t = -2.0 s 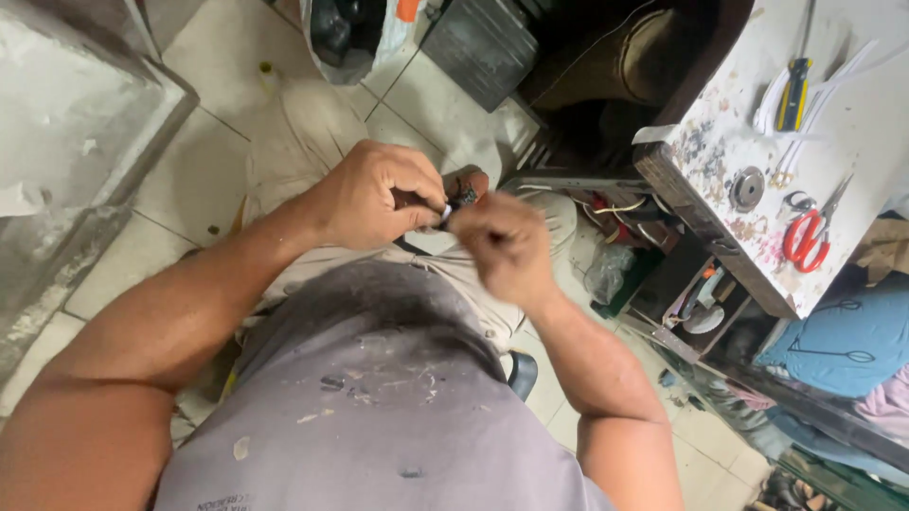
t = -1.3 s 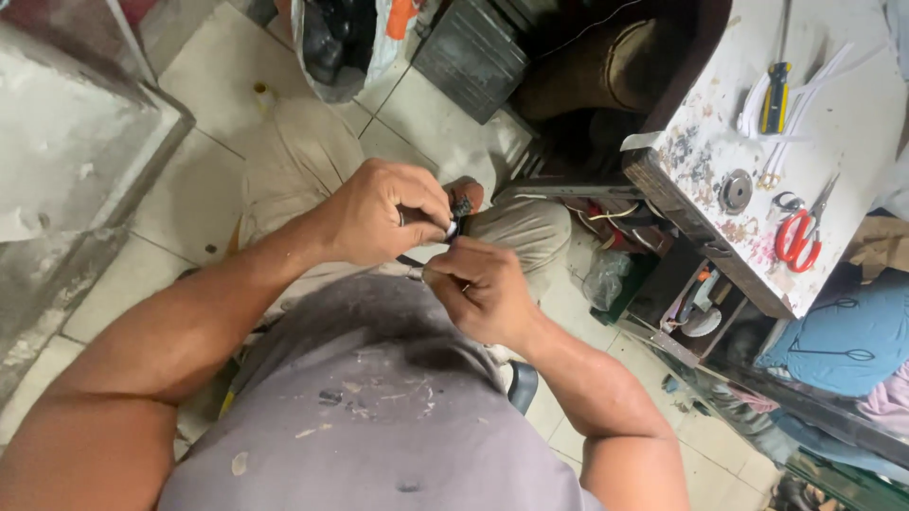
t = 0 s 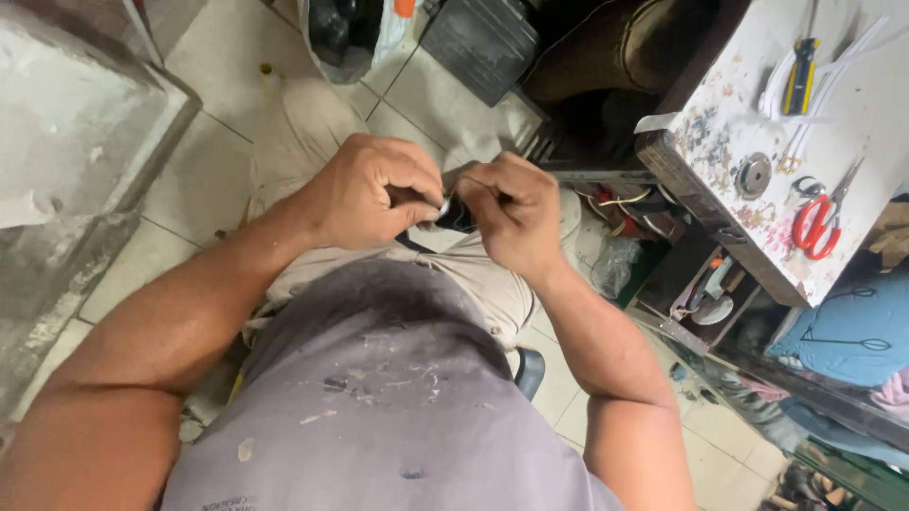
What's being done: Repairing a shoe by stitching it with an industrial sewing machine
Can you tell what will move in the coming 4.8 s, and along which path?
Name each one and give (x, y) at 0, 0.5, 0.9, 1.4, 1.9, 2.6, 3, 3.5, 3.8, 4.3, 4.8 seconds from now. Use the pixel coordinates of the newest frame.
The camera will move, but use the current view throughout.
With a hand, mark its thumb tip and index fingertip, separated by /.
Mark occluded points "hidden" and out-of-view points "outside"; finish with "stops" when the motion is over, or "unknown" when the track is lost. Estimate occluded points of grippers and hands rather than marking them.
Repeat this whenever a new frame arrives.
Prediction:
small metal bobbin with white thread: (443, 209) (446, 206) (456, 215) (457, 211) (452, 210) (459, 222) (455, 210) (449, 205) (452, 197) (483, 182) (496, 102)
white sewing thread: (554, 50) (550, 24) (569, 23) (557, 42) (544, 62) (538, 74) (559, 108) (556, 103) (593, 113) (612, 87) (625, 48)
left hand: (438, 210)/(443, 201) (438, 213)/(444, 208) (450, 221)/(455, 213) (451, 213)/(455, 206) (447, 216)/(452, 209) (454, 224)/(458, 218) (455, 219)/(456, 211) (448, 207)/(453, 200) (448, 200)/(456, 194) (473, 186)/(481, 177) (495, 105)/(495, 88)
right hand: (454, 199)/(447, 214) (460, 217)/(449, 226) (455, 201)/(448, 212) (465, 195)/(457, 207) (455, 237)/(449, 252) (471, 220)/(461, 231) (450, 240)/(444, 253) (444, 234)/(439, 243) (454, 222)/(444, 233) (484, 174)/(478, 183) (497, 150)/(498, 156)

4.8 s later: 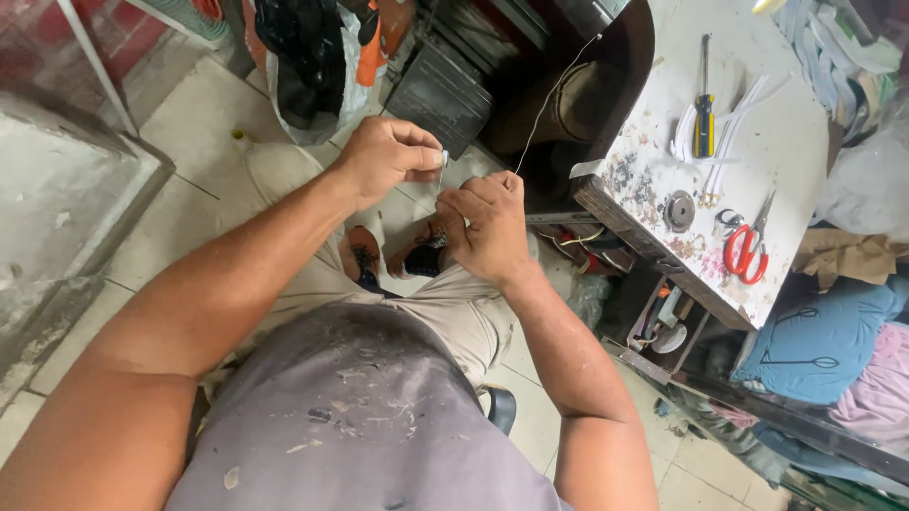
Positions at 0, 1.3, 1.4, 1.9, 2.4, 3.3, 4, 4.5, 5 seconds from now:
small metal bobbin with white thread: (443, 159) (431, 195) (428, 206) (428, 216) (428, 223) (417, 243) (399, 280) (404, 257) (373, 273)
white sewing thread: (540, 114) (528, 113) (522, 126) (520, 142) (520, 139) (515, 105) (577, 141) (560, 100) (543, 67)
left hand: (442, 162)/(441, 148) (433, 193)/(433, 190) (431, 202)/(429, 201) (425, 214)/(427, 209) (421, 222)/(427, 204) (412, 245)/(425, 234) (397, 283)/(406, 275) (402, 259)/(412, 251) (370, 279)/(375, 276)
right hand: (439, 202)/(441, 207) (441, 177)/(434, 176) (431, 204)/(424, 200) (426, 217)/(427, 212) (425, 220)/(426, 216) (493, 150)/(503, 143) (649, 65)/(633, 69) (554, 114)/(544, 122) (464, 130)/(468, 131)

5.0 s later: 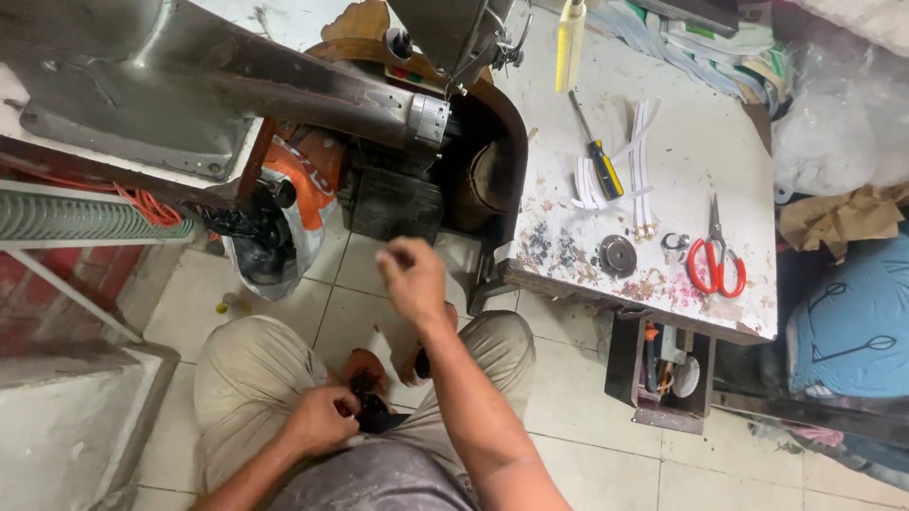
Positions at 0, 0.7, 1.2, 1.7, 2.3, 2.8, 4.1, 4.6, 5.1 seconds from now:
small metal bobbin with white thread: (352, 414) (330, 435) (324, 388) (313, 395) (312, 403) (317, 416) (317, 417) (315, 410) (319, 419)
white sewing thread: (433, 177) (458, 175) (417, 219) (383, 265) (361, 261) (346, 271) (340, 262) (349, 257) (351, 271)
left hand: (350, 422)/(355, 416) (322, 442)/(330, 438) (316, 392)/(326, 379) (308, 399)/(312, 388) (308, 406)/(310, 401) (312, 415)/(315, 408) stops
right hand: (383, 258)/(389, 256) (461, 200)/(457, 206) (363, 349)/(368, 336) (334, 402)/(332, 401) (318, 396)/(321, 403) (315, 391)/(311, 398) (320, 393)/(314, 401) (325, 411)/(313, 418) (326, 408)/(319, 423)

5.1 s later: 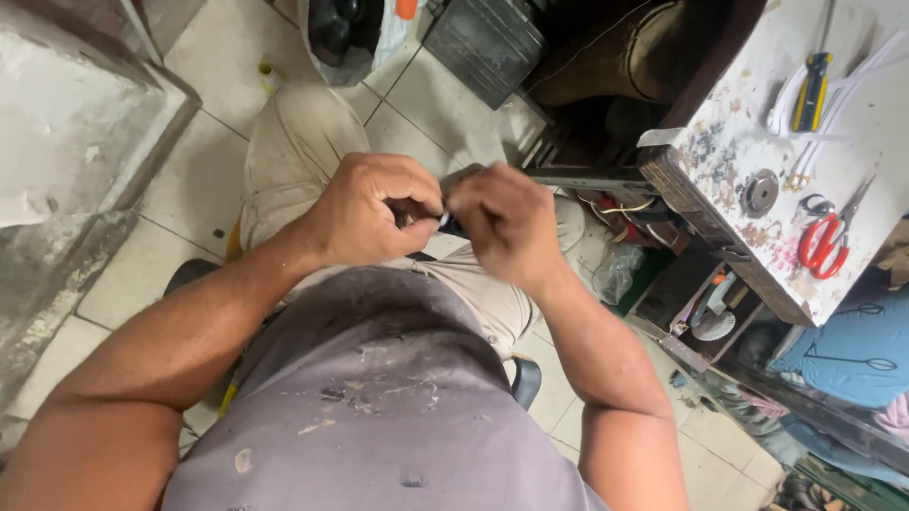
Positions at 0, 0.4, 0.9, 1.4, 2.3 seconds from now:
white sewing thread: (560, 65) (566, 46) (557, 65) (554, 73) (555, 96)
right hand: (453, 210)/(444, 222) (445, 221)/(434, 223) (450, 213)/(440, 221) (445, 219)/(437, 229) (447, 231)/(435, 240)

